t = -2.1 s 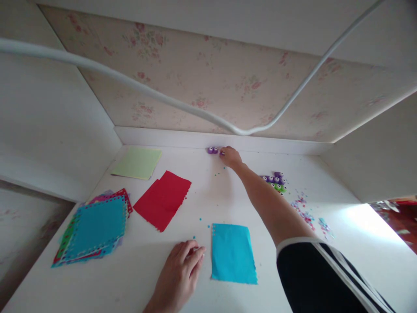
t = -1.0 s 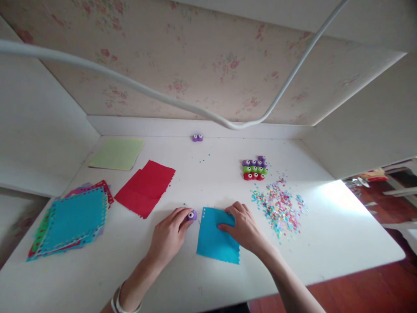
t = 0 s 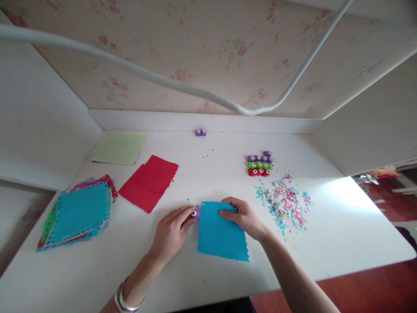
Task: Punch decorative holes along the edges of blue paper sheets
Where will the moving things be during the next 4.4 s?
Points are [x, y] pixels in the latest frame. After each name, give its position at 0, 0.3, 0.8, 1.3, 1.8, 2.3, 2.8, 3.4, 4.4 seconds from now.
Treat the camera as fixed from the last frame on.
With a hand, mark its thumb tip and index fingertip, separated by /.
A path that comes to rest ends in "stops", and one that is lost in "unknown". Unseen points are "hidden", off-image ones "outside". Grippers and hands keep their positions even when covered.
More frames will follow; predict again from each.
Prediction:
blue paper sheet: [222, 231] [221, 229] [214, 225] stops
purple craft punch: [195, 214] [196, 214] [197, 215] [197, 214] [198, 213] [198, 214] [198, 211] hidden [185, 221]
left hand: [194, 218]/[197, 208] [195, 219]/[198, 208] [196, 221]/[198, 210] [193, 220]/[196, 210] [193, 220]/[197, 210] [193, 220]/[197, 210] [196, 215]/[198, 206] [201, 211]/[198, 216] [184, 225]/[188, 210]
right hand: [221, 212]/[220, 209] [220, 211]/[218, 206] [217, 219]/[214, 203] [214, 227]/[208, 212] [214, 225]/[208, 211] [215, 225]/[209, 211] [214, 225]/[209, 211] [213, 225]/[209, 212] [216, 224]/[211, 210]

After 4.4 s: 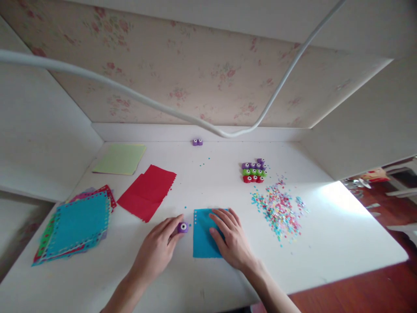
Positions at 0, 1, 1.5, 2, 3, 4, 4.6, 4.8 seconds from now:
blue paper sheet: [210, 233] [213, 234] [213, 234] [213, 234] [216, 233] [219, 229] [217, 239] [218, 238]
purple craft punch: [183, 228] [259, 158] [255, 161] stops
purple craft punch: [200, 142] [200, 142] [200, 142] [200, 142] [193, 219] stops
left hand: [182, 232]/[185, 218] [190, 233]/[194, 224] [189, 231]/[193, 224] [190, 235]/[197, 229] [191, 227]/[190, 217] [189, 225]/[192, 215] stops
right hand: [213, 230]/[208, 216] [259, 155]/[260, 156] [257, 158]/[258, 160] [201, 150]/[200, 141] [199, 228]/[187, 216] [225, 218]/[223, 211] [223, 224]/[219, 217] [224, 224]/[221, 217]

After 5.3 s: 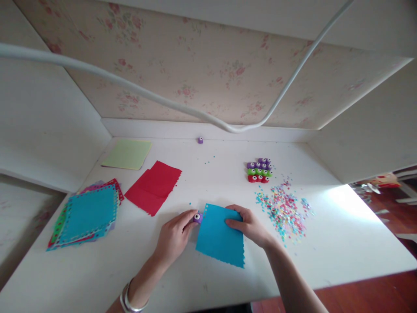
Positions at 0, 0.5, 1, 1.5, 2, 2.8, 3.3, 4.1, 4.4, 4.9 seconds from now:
left hand: [196, 222]/[199, 212] [195, 223]/[200, 212] [196, 224]/[200, 213] [195, 222]/[199, 211] [196, 222]/[199, 212] [199, 229]/[202, 218] [199, 229]/[203, 220] [199, 230]/[202, 217] [207, 219]/[206, 220] [208, 220]/[204, 227]
right hand: [227, 221]/[223, 213] [228, 223]/[224, 215] [229, 221]/[224, 214] [229, 221]/[225, 213] [228, 221]/[224, 213] [220, 232]/[215, 218] stops

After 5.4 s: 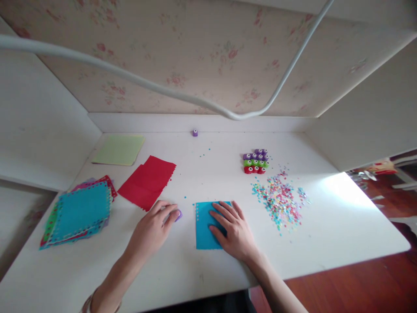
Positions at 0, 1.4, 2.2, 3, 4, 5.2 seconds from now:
purple craft punch: [179, 214] [253, 147] stops
purple craft punch: [195, 133] [195, 133] [195, 133] [186, 154] [191, 210] [194, 215]
left hand: [177, 213]/[178, 209] [191, 212]/[195, 209] [191, 169]/[193, 169] [186, 157]/[188, 157] [188, 215]/[193, 204] [191, 221]/[198, 211]
right hand: [214, 227]/[210, 214] [254, 145]/[256, 145] [239, 175]/[236, 174] [226, 209]/[225, 205] [224, 210]/[222, 203] [222, 212]/[220, 198]

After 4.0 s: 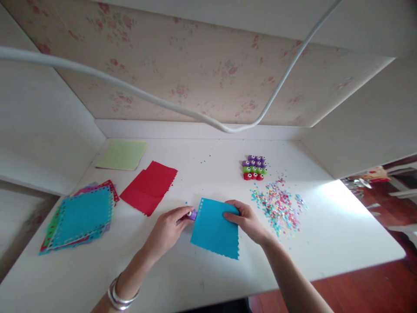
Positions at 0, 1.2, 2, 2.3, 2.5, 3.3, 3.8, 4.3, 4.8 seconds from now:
left hand: [190, 220]/[195, 209] [192, 226]/[199, 216] [191, 226]/[196, 216] [190, 226]/[197, 216] [191, 226]/[196, 215] [199, 217]/[200, 214] [193, 224]/[196, 216] [192, 224]/[195, 217] [202, 216]/[199, 219]
right hand: [225, 215]/[222, 209] [222, 217]/[221, 203] [213, 231]/[208, 216] stops

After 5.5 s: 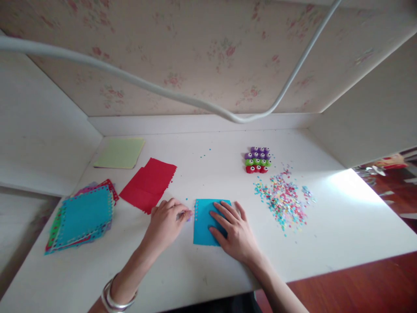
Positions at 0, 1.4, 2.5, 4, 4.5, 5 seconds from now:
purple craft punch: [187, 216] [249, 145] [248, 149] stops
left hand: [189, 211]/[188, 214] [187, 224]/[189, 216] [187, 225]/[189, 220] [191, 226]/[193, 228] [231, 202]/[226, 185] [259, 176]/[244, 154]
right hand: [213, 227]/[210, 214] [250, 143]/[250, 143] [220, 194]/[231, 209] [217, 195]/[227, 210] [278, 164]/[272, 164] [274, 147]/[269, 145]

